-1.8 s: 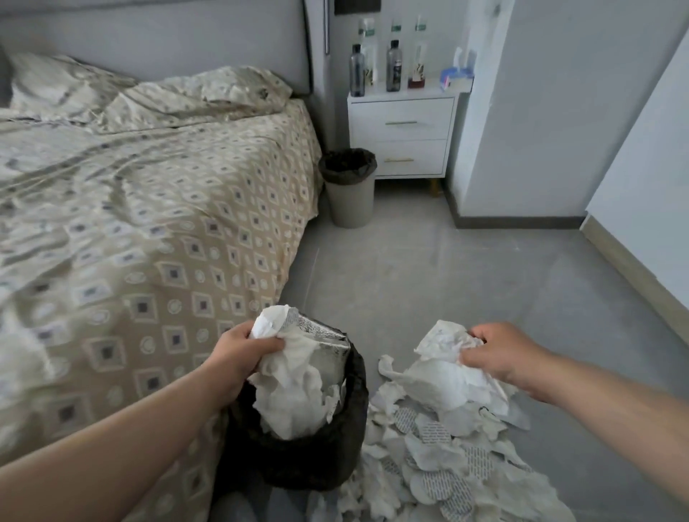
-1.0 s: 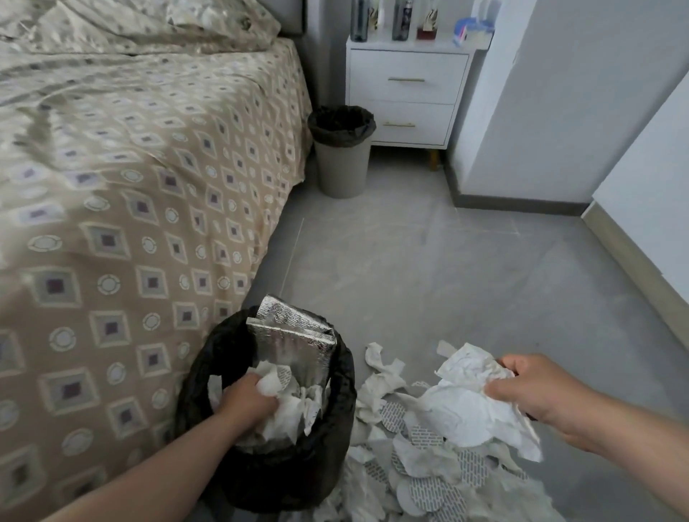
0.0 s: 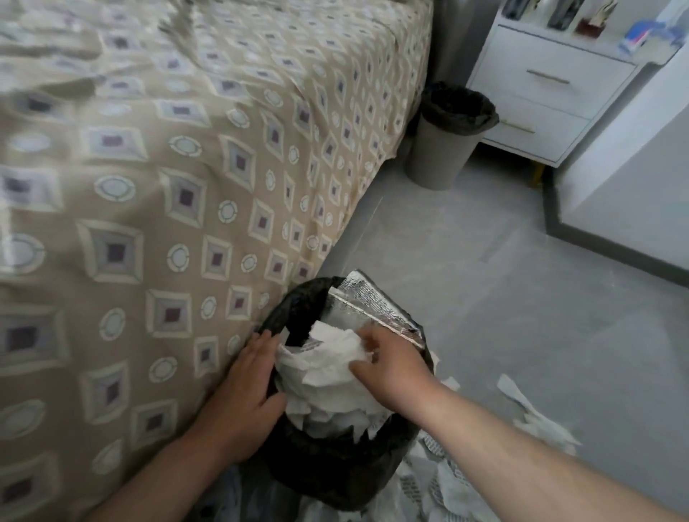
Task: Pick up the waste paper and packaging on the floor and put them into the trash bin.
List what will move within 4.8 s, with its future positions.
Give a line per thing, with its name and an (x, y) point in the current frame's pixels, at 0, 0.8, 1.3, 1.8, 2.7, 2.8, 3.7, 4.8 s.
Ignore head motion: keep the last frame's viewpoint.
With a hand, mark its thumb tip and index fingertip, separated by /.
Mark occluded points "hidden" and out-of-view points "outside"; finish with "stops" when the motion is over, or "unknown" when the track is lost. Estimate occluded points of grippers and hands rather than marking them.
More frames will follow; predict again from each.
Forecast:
wad of crumpled white tissues: (328, 371) (312, 372) (322, 377) (322, 377) (322, 377) (322, 377) (322, 377) hidden
handful of tissues and printed paper discs: hidden hidden hidden (466, 480) (472, 500) (474, 500) (525, 393) (368, 389)
bunch of crumpled white paper: hidden hidden hidden outside outside outside (669, 497) (589, 425)
left hand: (281, 391)/(278, 324) (327, 391)/(316, 325) (580, 495)/(562, 439) outside/(496, 460) (471, 504)/(464, 503) (470, 504)/(467, 501) (538, 409)/(531, 378) (366, 397)/(343, 325)
right hand: (352, 360)/(352, 339) (332, 394)/(352, 334) outside/(626, 518) outside outside outside outside (620, 437)/(603, 417)

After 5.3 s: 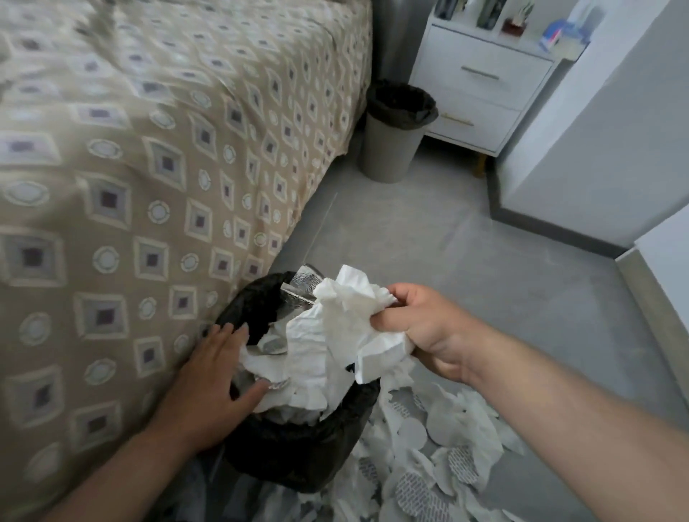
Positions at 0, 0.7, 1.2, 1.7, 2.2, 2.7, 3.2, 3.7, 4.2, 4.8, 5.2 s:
bunch of crumpled white paper: (336, 336) (272, 367) (274, 373) (298, 369) (298, 369) (298, 369) (298, 369) hidden hidden hidden hidden
handful of paper discs and tissue scraps: hidden hidden hidden hidden hidden (403, 462) (416, 450) (479, 403) (293, 356) (318, 376) (309, 373)
bunch of crumpled white tissue: hidden hidden hidden (484, 434) (484, 434) (486, 426) (471, 443) (556, 413) (482, 390) (483, 401) (426, 371)
left hand: (268, 383)/(244, 320) (269, 416)/(225, 316) (273, 417)/(239, 317) (463, 521)/(444, 433) (418, 479)/(414, 417) (403, 477)/(400, 460) (412, 466)/(409, 454) (479, 406)/(473, 388) (285, 354)/(283, 344) (323, 385)/(305, 326) (275, 425)/(237, 330)
right hand: (368, 328)/(365, 311) (283, 401)/(277, 344) (280, 400)/(280, 342) (521, 416)/(505, 402) (555, 477)/(542, 468) (494, 455)/(495, 421) (487, 461)/(492, 463) (576, 431)/(569, 419) (492, 394)/(490, 380) (494, 408)/(490, 393) (438, 380)/(432, 362)

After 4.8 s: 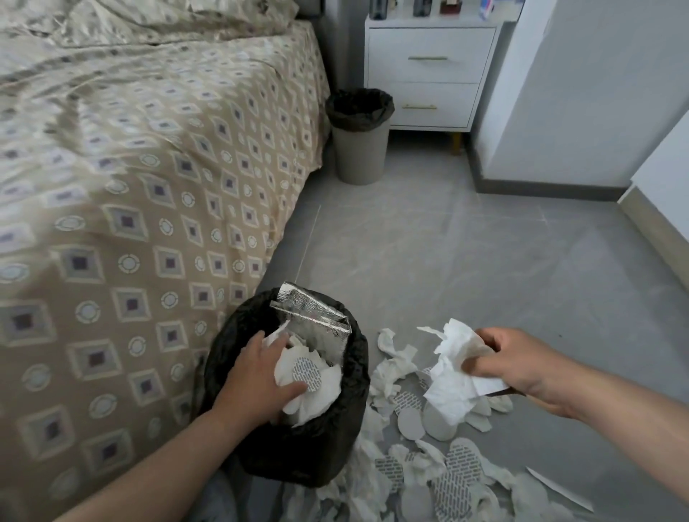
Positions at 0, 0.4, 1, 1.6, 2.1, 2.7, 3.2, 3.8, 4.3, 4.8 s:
bunch of crumpled white tissue: (460, 369) (396, 352) (290, 373) (290, 373) (290, 373) (290, 373) (290, 373) (290, 373) hidden hidden
white tissue sheet bunched with a paper disc: hidden hidden hidden hidden hidden (419, 499) (417, 490) (452, 434) (294, 360) (308, 376)
bunch of printed discs and tissue strips: hidden hidden hidden hidden (487, 474) (488, 466) (454, 461) (512, 382) (446, 324) (414, 322)
left hand: (308, 384)/(286, 334) (263, 426)/(223, 350) (260, 427)/(213, 349) (259, 418)/(233, 342) (433, 500)/(436, 450) (412, 483)/(422, 468) (410, 479)/(407, 471) (440, 435)/(429, 423) (262, 367)/(247, 372) (290, 393)/(287, 365)
right hand: (458, 372)/(455, 360) (393, 356)/(385, 341) (291, 354)/(298, 327) (284, 379)/(286, 333) (562, 452)/(559, 443) (517, 497)/(515, 479) (457, 493)/(448, 456) (514, 381)/(510, 374) (435, 324)/(440, 314) (398, 328)/(404, 320)

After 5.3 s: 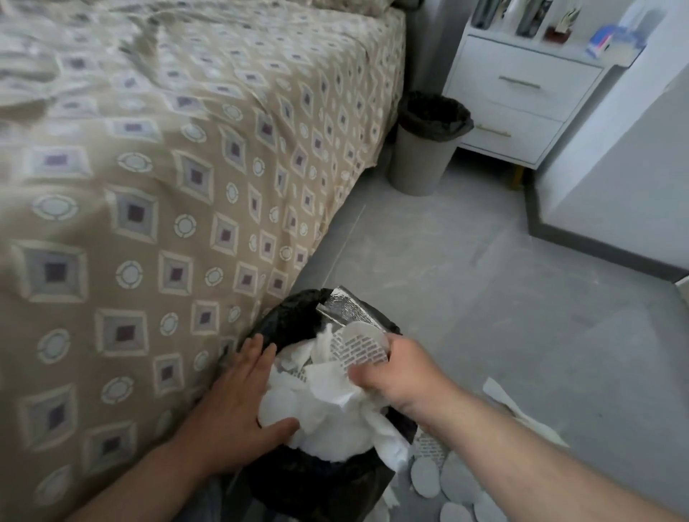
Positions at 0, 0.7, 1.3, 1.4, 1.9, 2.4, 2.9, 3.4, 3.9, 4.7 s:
bunch of printed discs and tissue strips: (350, 377) (302, 383) (289, 379) (289, 379) (289, 379) (289, 379) (289, 379) (289, 379) (289, 379) hidden
crumpled tissue with a paper disc: hidden hidden hidden outside outside outside outside outside outside (337, 356)
white paper discs with a tissue scrap: hidden hidden (509, 480) (509, 480) (497, 470) (488, 472) (502, 507) (468, 520) outside (524, 431)
left hand: (297, 423)/(269, 332) (296, 426)/(272, 331) outside outside/(388, 519) outside/(384, 514) outside outside outside outside/(474, 519) (344, 353)/(337, 326)
right hand: (350, 374)/(352, 366) (313, 422)/(319, 364) outside/(551, 489) outside/(555, 492) (513, 484)/(514, 450) (498, 495)/(500, 450) (520, 521)/outside outside/(475, 511) outside (519, 429)/(525, 415)

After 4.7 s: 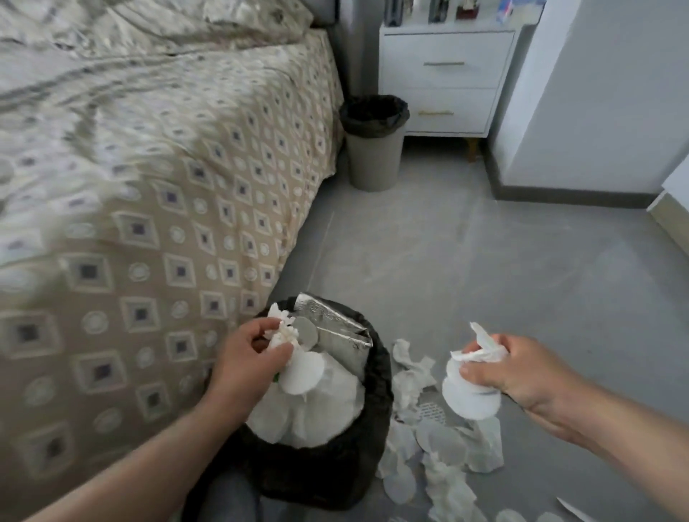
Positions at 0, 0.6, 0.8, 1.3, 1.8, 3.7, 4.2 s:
white paper discs with a tissue scrap: (474, 377) (397, 381) (333, 380) (320, 398) stops
crumpled white tissue: hidden hidden hidden hidden outside outside (503, 428)
creased white tissue sheet: outside outside outside outside outside outside (552, 413)
left hand: (295, 345)/(287, 324) (275, 374)/(264, 333) (259, 381)/(253, 350) (261, 406)/(251, 352) (375, 417)/(376, 365) outside (498, 438)/(495, 442)
right hand: (460, 375)/(463, 361) (378, 375)/(385, 362) (316, 376)/(326, 365) (285, 424)/(310, 354) (436, 400)/(429, 355) outside (591, 442)/(590, 447)

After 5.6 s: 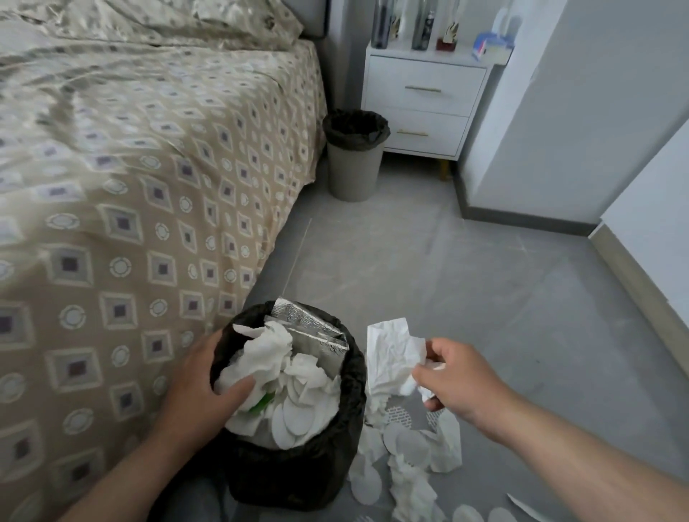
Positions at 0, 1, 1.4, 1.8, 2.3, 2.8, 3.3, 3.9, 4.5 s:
creased white tissue sheet: (394, 357) (264, 393) (264, 393) (264, 393) (264, 393) (264, 393) (264, 393) hidden hidden
clump of crumpled white tissue: (412, 490) (412, 490) (412, 490) (412, 490) (413, 516) (417, 514) (456, 447) (265, 373) (281, 375)
pair of white paper discs: (484, 516) (484, 516) (484, 516) (484, 516) outside outside (494, 476) (429, 404) (392, 402)
left hand: (256, 381)/(235, 329) (257, 395)/(254, 342) (462, 478)/(450, 431) (430, 492)/(390, 426) (412, 508)/(405, 480) (416, 501)/(409, 488) (458, 441)/(454, 420) (268, 366)/(264, 351) (287, 382)/(269, 346)
right hand: (417, 370)/(403, 363) (295, 387)/(294, 336) (511, 444)/(502, 422) outside/(516, 505) outside/(495, 494) outside (509, 482)/(512, 472) (427, 414)/(426, 398) (383, 404)/(385, 392)

